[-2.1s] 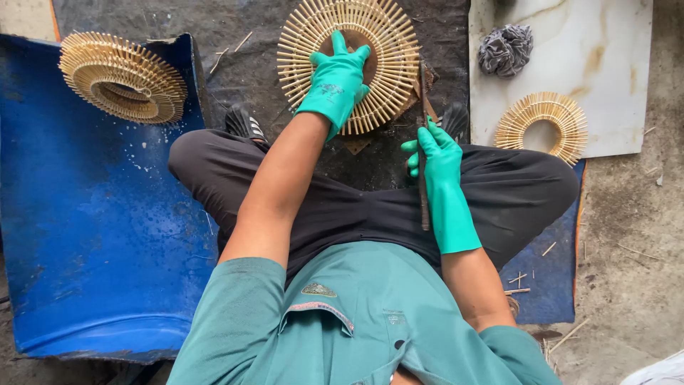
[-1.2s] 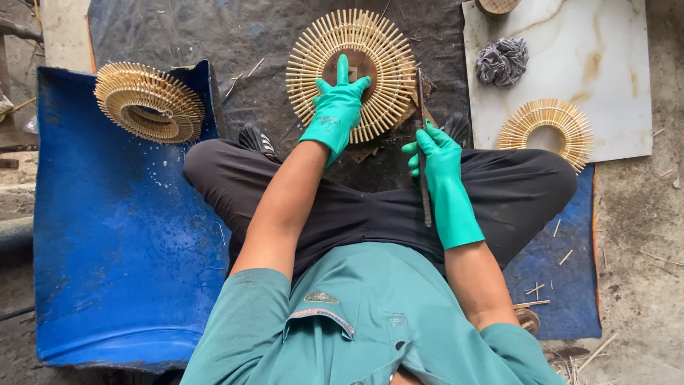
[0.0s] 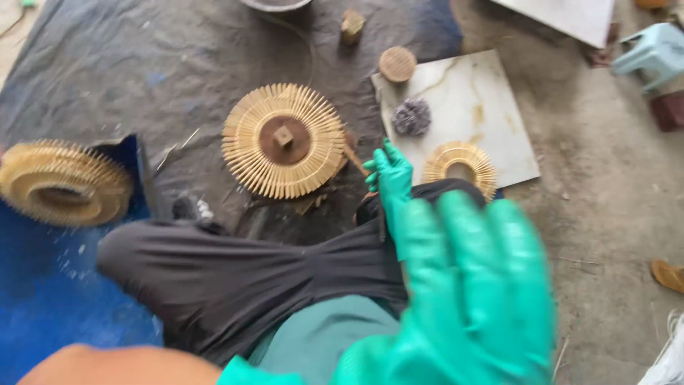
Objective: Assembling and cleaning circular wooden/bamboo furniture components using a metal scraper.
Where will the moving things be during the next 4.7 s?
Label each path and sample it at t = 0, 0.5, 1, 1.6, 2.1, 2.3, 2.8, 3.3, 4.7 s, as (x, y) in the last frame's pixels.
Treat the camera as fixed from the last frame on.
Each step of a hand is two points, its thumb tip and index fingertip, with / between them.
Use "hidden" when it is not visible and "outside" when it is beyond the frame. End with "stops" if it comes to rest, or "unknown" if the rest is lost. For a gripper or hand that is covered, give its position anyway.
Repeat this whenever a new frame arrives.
small spoked bamboo ring: (283, 140) (283, 140) (276, 187) (283, 174) (459, 174) (494, 200) (518, 214) stops
large spoked bamboo ring: (64, 188) (64, 188) (64, 188) (64, 188) (64, 188) (64, 188) (64, 188) (95, 239) (84, 338)
long dark metal scraper: (381, 192) (470, 160) (338, 142) (341, 169) (429, 139) (424, 131) (404, 149) (383, 166) (402, 223)
left hand: (384, 179)/(397, 168) (287, 185)/(262, 166) (283, 206)/(282, 202) (283, 209)/(282, 201) (385, 194)/(387, 187) (436, 205)/(437, 200) (432, 206)/(425, 196) (172, 240)/(146, 249) (128, 335)/(119, 325)
right hand: (382, 173)/(389, 148) (462, 167)/(465, 142) (315, 155)/(316, 134) (318, 163)/(325, 163) (429, 167)/(431, 151) (421, 151)/(422, 144) (417, 144)/(421, 129) (381, 160)/(372, 146) (379, 188)/(374, 188)

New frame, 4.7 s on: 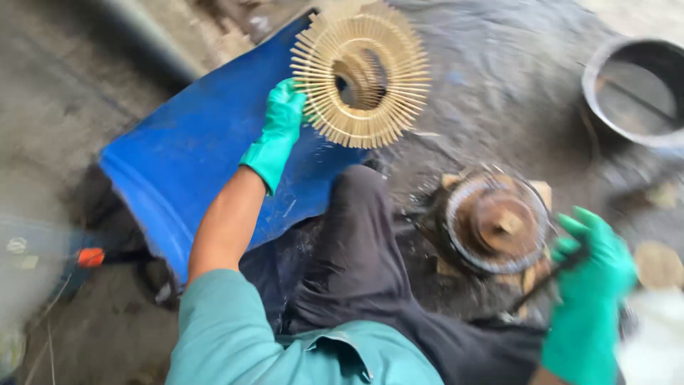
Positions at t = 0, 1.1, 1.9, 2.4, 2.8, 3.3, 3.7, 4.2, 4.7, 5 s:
large spoked bamboo ring: (360, 76) (520, 200) (506, 210) (502, 210) (504, 212) (502, 221) (501, 219) (503, 221) (514, 212) (532, 190)
long dark metal scraper: (566, 264) (614, 282) (603, 274) (602, 276) (604, 277) (609, 280) (607, 280) (608, 281) (620, 288) (636, 356)
left hand: (302, 94)/(305, 81) (476, 160)/(477, 162) (480, 158)/(480, 160) (477, 158)/(476, 166) (482, 162)/(483, 168) (485, 154)/(489, 153) (484, 158)/(481, 162) (484, 162)/(483, 162) (495, 174)/(497, 171) (504, 184)/(510, 170)
right hand: (597, 222)/(585, 214) (599, 266)/(596, 263) (593, 252)/(591, 250) (591, 254)/(590, 253) (594, 255)/(590, 254) (595, 258)/(591, 260) (594, 258)/(592, 259) (597, 256)/(594, 259) (627, 258)/(619, 262) (671, 347)/(681, 327)

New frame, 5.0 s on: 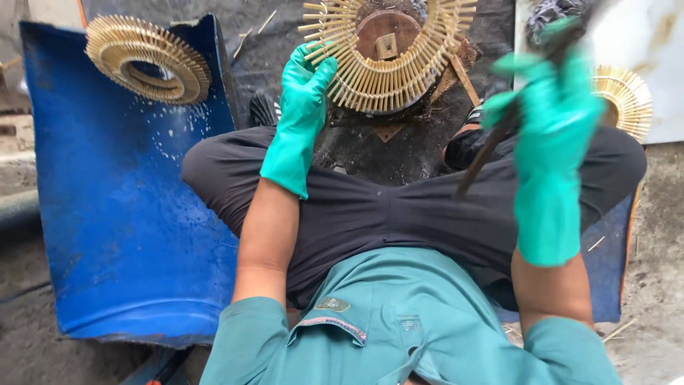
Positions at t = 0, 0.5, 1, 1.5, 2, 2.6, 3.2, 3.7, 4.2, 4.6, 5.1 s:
large spoked bamboo ring: (389, 32) (393, 37) (402, 40) (406, 39) (375, 37) (378, 44) (379, 50) (367, 33) (372, 32) (384, 42) (378, 40)
long dark metal scraper: (526, 96) (433, 157) (437, 154) (432, 159) (421, 167) (425, 151) (423, 162) (428, 150) (428, 148) (419, 164) (426, 178)
left hand: (331, 62)/(325, 45) (328, 69)/(325, 48) (330, 75)/(328, 51) (338, 85)/(330, 50) (325, 72)/(314, 51) (330, 76)/(320, 56) (342, 83)/(328, 57) (321, 68)/(312, 46) (324, 67)/(315, 45) (327, 76)/(319, 55) (328, 73)/(317, 49)
right hand: (537, 62)/(536, 35) (426, 150)/(417, 122) (427, 152)/(417, 122) (426, 154)/(413, 125) (413, 159)/(404, 127) (415, 152)/(407, 123) (416, 149)/(404, 124) (420, 140)/(415, 108) (418, 145)/(412, 114) (411, 156)/(399, 129) (416, 148)/(410, 117)

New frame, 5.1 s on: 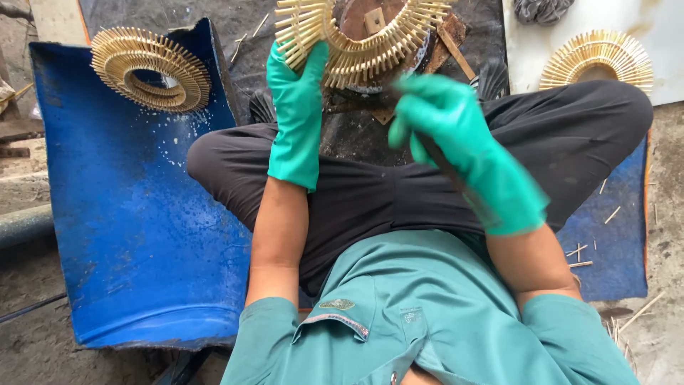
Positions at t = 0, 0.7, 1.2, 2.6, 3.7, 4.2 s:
large spoked bamboo ring: (363, 15) (370, 18) (362, 20) (376, 24) (360, 27) (362, 31)
long dark metal scraper: (423, 134) (418, 116) (422, 122) (417, 122) (417, 119) (415, 132)
left hand: (320, 52)/(309, 31) (332, 57)/(317, 31) (319, 53)/(311, 34) (328, 63)/(317, 41) (325, 64)/(313, 45) (318, 62)/(309, 44)

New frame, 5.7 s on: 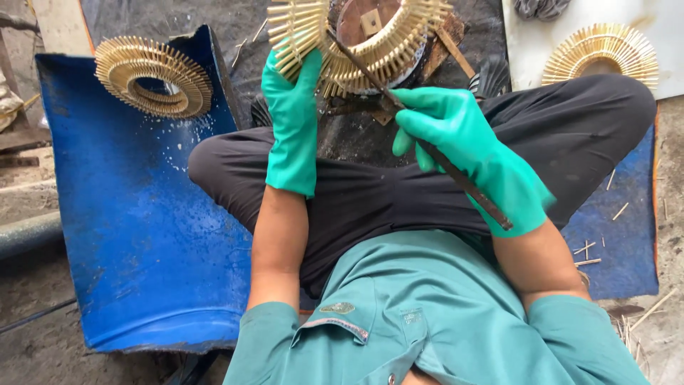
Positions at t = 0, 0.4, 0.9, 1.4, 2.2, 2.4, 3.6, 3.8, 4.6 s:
large spoked bamboo ring: (359, 20) (372, 20) (360, 23) (369, 23) (292, 5) outside (332, 28) (334, 34) (334, 28)
long dark metal scraper: (415, 126) (418, 116) (415, 128) (424, 111) (498, 28) (470, 35) hidden hidden hidden
left hand: (316, 54)/(306, 36) (325, 57)/(311, 32) (315, 56)/(305, 38) (333, 64)/(317, 39) (269, 45)/(254, 35) (256, 47)/(242, 39) (292, 74)/(268, 60) (295, 79)/(271, 71) (356, 66)/(325, 13)
right hand: (408, 109)/(397, 87) (408, 106)/(397, 84) (409, 111)/(397, 93) (415, 101)/(403, 79) outside (459, 17)/(461, 15) outside/(387, 7) outside/(385, 3) outside/(389, 0)

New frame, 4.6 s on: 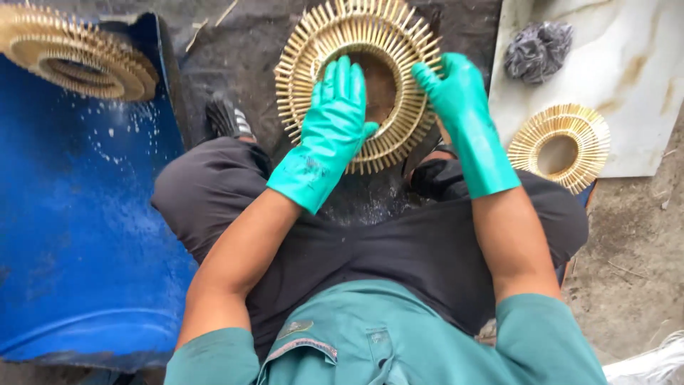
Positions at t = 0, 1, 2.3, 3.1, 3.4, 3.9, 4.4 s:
large spoked bamboo ring: (360, 83) (373, 94) (374, 97) (372, 97) (371, 100) (370, 100) (365, 107)
round wooden turntable mold with square peg: (370, 88) (373, 100) (372, 105) (375, 107) (372, 109) (371, 106) (365, 110)
left hand: (374, 131)/(354, 66) (323, 94)/(319, 75) (339, 91)/(329, 59) (343, 110)/(336, 61) (339, 112)/(328, 58) (340, 118)/(332, 64) (315, 109)/(314, 81)
right hand: (417, 67)/(427, 70) (449, 45)/(453, 44) (469, 25)/(462, 63) (392, 59)/(422, 66) (399, 77)/(424, 99) (389, 58)/(416, 73) (458, 40)/(452, 69)

